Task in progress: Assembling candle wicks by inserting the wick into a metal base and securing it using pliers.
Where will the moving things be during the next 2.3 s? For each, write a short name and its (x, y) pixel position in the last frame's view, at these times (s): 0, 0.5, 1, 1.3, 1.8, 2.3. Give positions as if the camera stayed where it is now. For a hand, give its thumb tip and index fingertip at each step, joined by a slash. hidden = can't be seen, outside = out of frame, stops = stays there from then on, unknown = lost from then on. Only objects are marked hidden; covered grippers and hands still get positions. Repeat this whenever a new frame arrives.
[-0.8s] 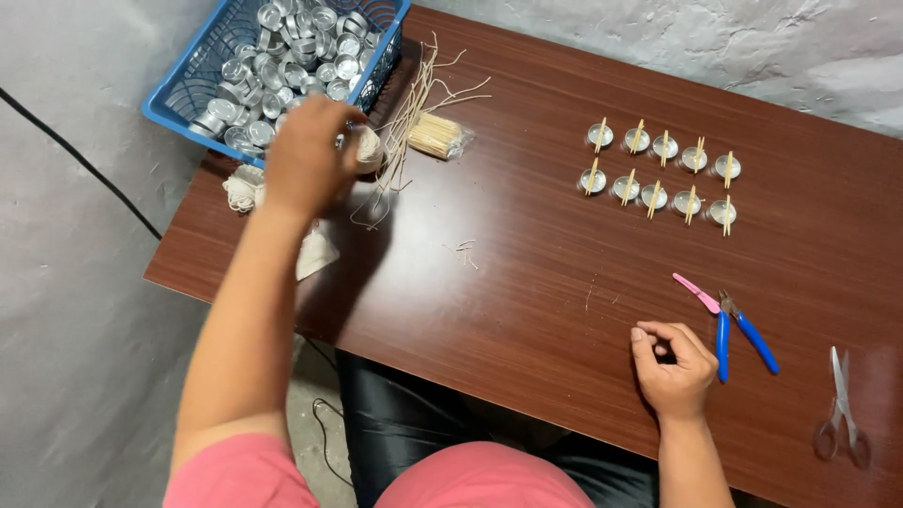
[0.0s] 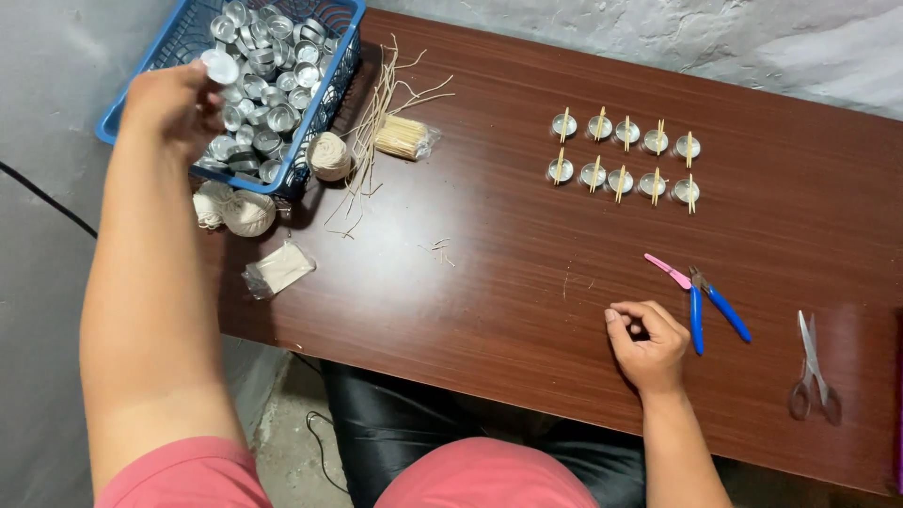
small round metal tealight cup: (220, 66) (383, 163) (523, 246) (516, 252) stops
left hand: (201, 77)/(207, 74) (254, 80)/(242, 79) (513, 263)/(514, 258) (503, 270)/(509, 255) (436, 251)/(439, 247) (436, 244)/(433, 241)

